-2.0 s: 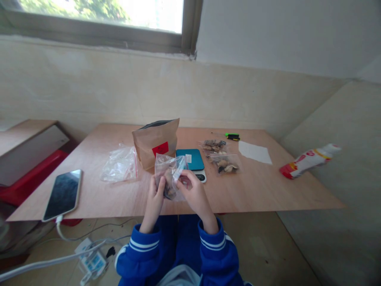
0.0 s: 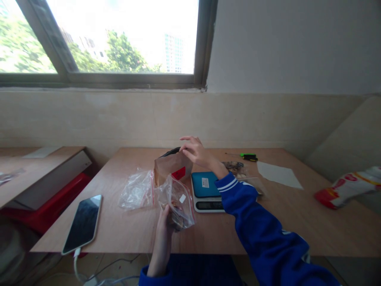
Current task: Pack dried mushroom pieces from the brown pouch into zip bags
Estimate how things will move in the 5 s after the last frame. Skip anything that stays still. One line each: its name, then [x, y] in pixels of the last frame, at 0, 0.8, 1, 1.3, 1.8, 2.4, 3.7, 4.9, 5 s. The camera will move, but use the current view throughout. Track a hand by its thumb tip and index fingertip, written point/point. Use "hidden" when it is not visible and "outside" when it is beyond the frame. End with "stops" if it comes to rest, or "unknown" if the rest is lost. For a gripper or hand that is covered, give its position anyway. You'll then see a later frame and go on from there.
clear zip bag: [176, 203] [167, 198] [168, 202] [167, 203] [166, 203] [165, 204] hidden [139, 193] [139, 193]
clear zip bag: [257, 190] [257, 190] [257, 190] [257, 190] [257, 190] [257, 190] hidden [249, 190] [249, 192]
dark brown dried mushroom pieces: hidden [172, 216] [170, 218] [163, 219] [162, 219] [168, 211] [178, 142] hidden hidden
left hand: [171, 205]/[177, 206] [161, 206]/[168, 198] [155, 205]/[166, 198] [149, 207]/[163, 202] [146, 207]/[160, 200] [156, 209]/[163, 197] unknown
right hand: [182, 150]/[180, 153] [173, 209]/[164, 210] [181, 199]/[174, 199] [185, 150]/[180, 147] [185, 158]/[179, 159] [171, 219]/[159, 210] [181, 144]/[177, 136] [244, 197]/[243, 187] [247, 197]/[245, 190]

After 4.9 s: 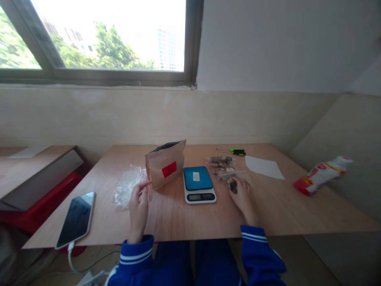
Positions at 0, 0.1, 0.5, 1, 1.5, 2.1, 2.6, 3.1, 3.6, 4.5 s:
clear zip bag: [236, 182] [237, 184] [221, 208] [197, 202] [175, 197] [182, 190] [184, 190] [197, 194] [203, 202] [197, 201]
black and tan dried mushroom pieces: hidden hidden hidden hidden hidden hidden hidden [194, 203] [205, 211] [196, 202]
left hand: [146, 187]/[150, 184] [153, 194]/[157, 192] [197, 204]/[197, 192] [192, 203]/[191, 205] [186, 203]/[182, 209] [186, 200]/[181, 208] [187, 200]/[184, 205] [185, 198]/[181, 203] [188, 204]/[193, 195] [184, 196]/[188, 197]
right hand: [232, 188]/[232, 179] [234, 188]/[233, 182] [233, 193]/[230, 194] [209, 186]/[213, 183] [185, 197]/[182, 198] [188, 194]/[186, 198] [190, 194]/[190, 198] [212, 185]/[211, 190] [216, 184]/[213, 191] [192, 205]/[190, 192]

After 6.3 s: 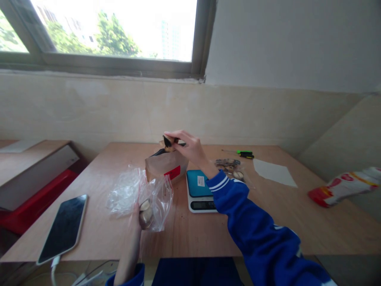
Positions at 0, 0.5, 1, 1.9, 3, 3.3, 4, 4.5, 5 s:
clear zip bag: hidden [156, 203] [156, 204] [165, 201] [167, 200] [155, 200] [149, 200] stops
black and tan dried mushroom pieces: [169, 142] [170, 147] [173, 150] hidden hidden hidden hidden hidden hidden
pale dried mushroom slices: hidden [146, 210] [146, 211] [157, 208] [164, 212] [185, 175] [182, 143] hidden hidden
right hand: [173, 141]/[164, 134] [178, 148]/[167, 144] [178, 154]/[167, 145] [189, 147]/[179, 149] [168, 221]/[164, 212] [189, 179]/[186, 168] [177, 148]/[170, 144] [182, 148]/[174, 142] [173, 145]/[173, 141]

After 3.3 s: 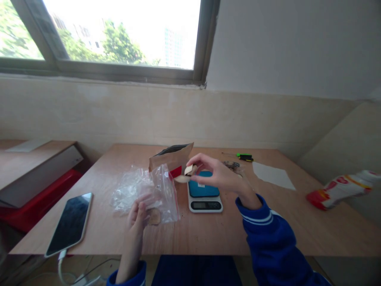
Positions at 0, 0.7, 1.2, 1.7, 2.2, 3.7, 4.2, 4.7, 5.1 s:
clear zip bag: [158, 197] [152, 196] [153, 197] [154, 198] [160, 196] [134, 189] stops
clear zip bag: [236, 177] [236, 177] [236, 177] [236, 177] [236, 177] [236, 177] [236, 177] [234, 182] [253, 183]
pale dried mushroom slices: [186, 173] [184, 144] hidden hidden hidden hidden hidden hidden hidden
brown dried mushroom slice: [153, 217] [147, 218] [148, 218] [147, 219] [153, 213] [187, 144] hidden hidden hidden
left hand: [143, 202]/[149, 196] [137, 202]/[144, 197] [137, 203]/[145, 198] [138, 203]/[145, 198] [141, 204]/[149, 193] [131, 183]/[126, 175] [138, 194]/[142, 188] [142, 188]/[139, 181] [159, 200]/[159, 193]
right hand: [190, 177]/[187, 167] [180, 149]/[173, 145] [183, 149]/[177, 144] [176, 146]/[175, 142] [176, 188]/[170, 193] [185, 146]/[179, 143] [214, 160]/[206, 157] [233, 185]/[230, 184] [258, 178]/[258, 177]

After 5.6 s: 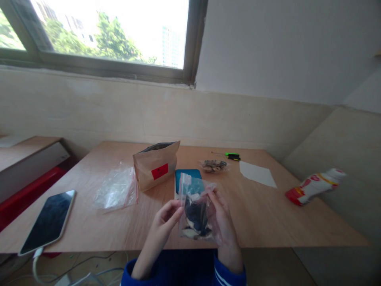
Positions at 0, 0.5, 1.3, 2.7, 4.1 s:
clear zip bag: [196, 209] [182, 204] [167, 198] [173, 213] hidden
left hand: [185, 210]/[183, 207] [180, 207]/[175, 208] [175, 211]/[176, 207] [171, 209]/[173, 217] unknown
right hand: [207, 191]/[206, 192] [189, 201]/[185, 198] [175, 205]/[173, 205] [176, 209]/[178, 212] [207, 194]/[211, 192]

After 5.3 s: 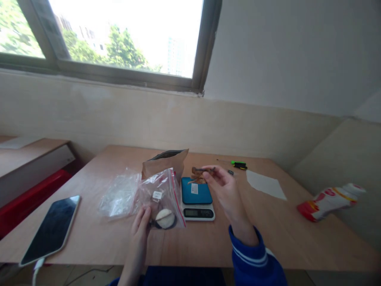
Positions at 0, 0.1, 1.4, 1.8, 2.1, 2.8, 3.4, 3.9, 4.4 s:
clear zip bag: [161, 200] [158, 199] [156, 200] [157, 203] [154, 198] [139, 199] [159, 198] [162, 199] [167, 205]
brown dried mushroom strips: [200, 174] [195, 161] hidden hidden hidden hidden hidden hidden hidden
round white dried mushroom slice: [166, 218] [160, 217] [159, 218] [160, 218] [172, 188] [168, 156] hidden hidden hidden
dark dried mushroom pieces: hidden hidden hidden hidden [150, 216] [137, 218] [155, 214] [159, 208] [163, 206]
left hand: [147, 212]/[150, 207] [142, 211]/[147, 206] [139, 216]/[141, 209] [144, 212]/[144, 207] [141, 210]/[141, 206] [130, 208]/[134, 207] [150, 221]/[146, 204] [153, 214]/[150, 204] [145, 214]/[143, 205]
right hand: [202, 173]/[201, 170] [197, 161]/[196, 158] [162, 210]/[159, 203] [163, 222]/[157, 213] [175, 193]/[174, 181] [176, 158]/[171, 152] [158, 209]/[154, 200] [161, 207]/[162, 203] [156, 215]/[154, 207]

